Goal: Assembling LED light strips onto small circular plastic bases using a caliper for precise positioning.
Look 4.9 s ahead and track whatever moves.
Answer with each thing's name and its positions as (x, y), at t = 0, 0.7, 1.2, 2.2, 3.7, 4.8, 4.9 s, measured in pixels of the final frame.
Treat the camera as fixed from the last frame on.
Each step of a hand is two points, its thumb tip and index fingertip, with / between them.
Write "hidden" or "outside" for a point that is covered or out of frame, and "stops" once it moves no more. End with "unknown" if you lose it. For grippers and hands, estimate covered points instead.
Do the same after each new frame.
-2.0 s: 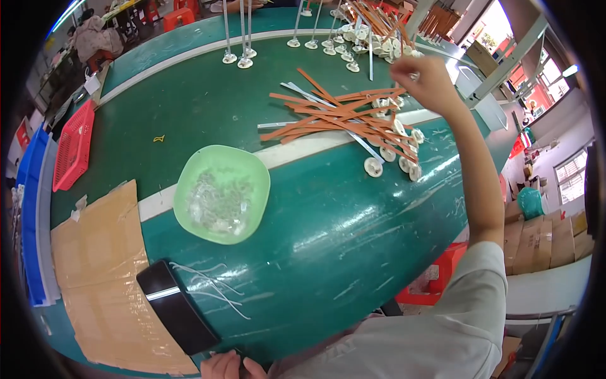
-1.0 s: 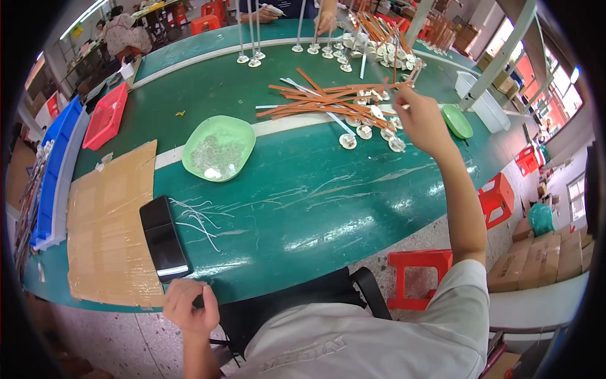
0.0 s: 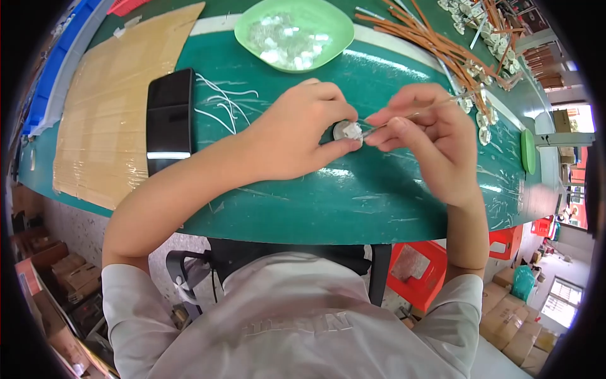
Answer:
LED strip with round white base: (426, 107) (313, 109) (301, 110) (288, 119) (260, 150) outside outside
left hand: (344, 145)/(353, 118) (341, 137)/(356, 131) (341, 155)/(368, 113) (345, 157)/(357, 119) (349, 147)/(356, 115) (354, 178)/(374, 146) (344, 175)/(369, 148)
right hand: (399, 114)/(392, 94) (378, 127)/(375, 115) (370, 129)/(373, 116) (377, 121)/(375, 106) (373, 130)/(375, 123) outside outside

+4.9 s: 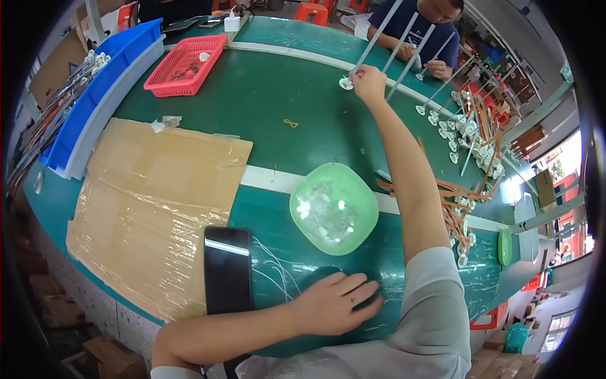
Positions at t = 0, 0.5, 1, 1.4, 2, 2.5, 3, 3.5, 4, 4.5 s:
LED strip with round white base: (372, 43) (363, 59) (406, 97) (406, 97) (406, 97) hidden hidden hidden hidden hidden
LED strip with round white base: hidden hidden hidden hidden (491, 237) (457, 266) (411, 286) (414, 283) (410, 288) (409, 286)
left hand: (357, 314)/(377, 301) (351, 314)/(369, 306) (351, 306)/(360, 302) (352, 306)/(355, 301) (352, 305)/(354, 303) (371, 299)/(380, 287) (369, 305)/(372, 294) (361, 303)/(368, 293) (366, 312)/(364, 301) (362, 309)/(363, 295)
right hand: (350, 74)/(354, 74) (349, 81)/(359, 83) (452, 211)/(453, 209) (451, 226)/(450, 216) (497, 230)/(497, 228) (441, 276)/(443, 263) (384, 299)/(385, 291) (386, 293)/(388, 286) (388, 292)/(386, 286) (388, 293)/(386, 290)

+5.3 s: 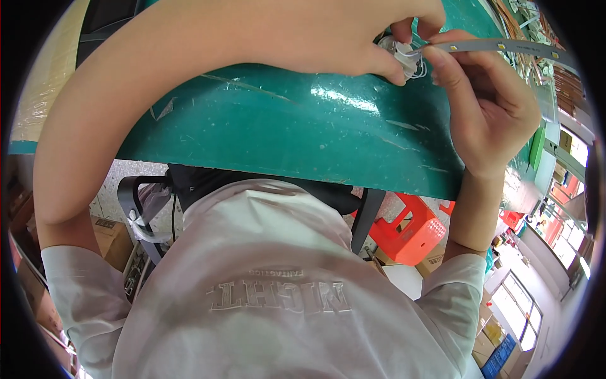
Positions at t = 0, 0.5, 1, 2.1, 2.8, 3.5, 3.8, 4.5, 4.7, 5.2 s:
LED strip with round white base: (490, 45) (492, 52) (493, 66) (529, 29) (548, 79) hidden hidden hidden hidden hidden
left hand: (391, 68)/(399, 35) (390, 64)/(407, 32) (393, 68)/(413, 32) (405, 98)/(431, 50) (383, 72)/(428, 33) unknown
right hand: (439, 56)/(446, 56) (436, 57)/(441, 53) (434, 57)/(436, 47) (436, 54)/(437, 42) (407, 59)/(418, 60) unknown

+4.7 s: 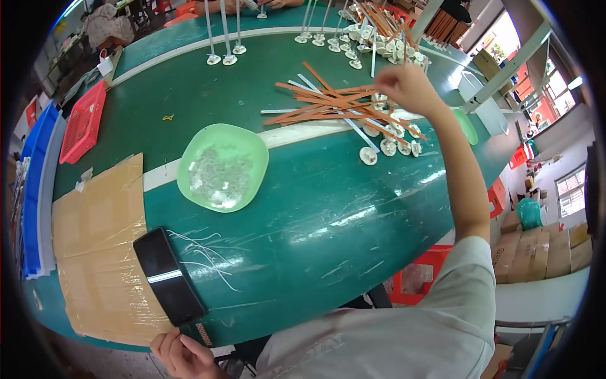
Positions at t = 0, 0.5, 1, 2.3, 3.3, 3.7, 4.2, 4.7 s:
LED strip with round white base: (347, 120) (346, 122) (357, 200) (318, 230) (332, 241) (328, 237) (326, 232) (347, 209)
left hand: (176, 337)/(176, 335) (176, 327)/(180, 330) (309, 294)/(294, 275) (316, 253)/(311, 222) (318, 258)/(313, 219) (316, 252)/(308, 211) (317, 250)/(309, 208) (312, 248)/(307, 206)
right hand: (378, 88)/(378, 85) (355, 141)/(366, 138) (358, 238)/(358, 239) (327, 222)/(321, 212) (322, 229)/(322, 226) (315, 235)/(315, 232) (314, 232)/(314, 229) (312, 235)/(305, 226)

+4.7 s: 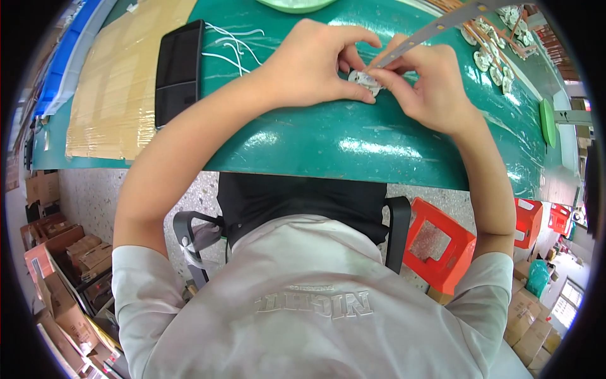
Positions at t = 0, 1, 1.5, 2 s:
left hand: (367, 96)/(381, 44) (183, 157)/(170, 153) (182, 157)/(174, 155) (167, 147)/(166, 151)
right hand: (375, 73)/(372, 56) outside outside (502, 30)/(500, 26)

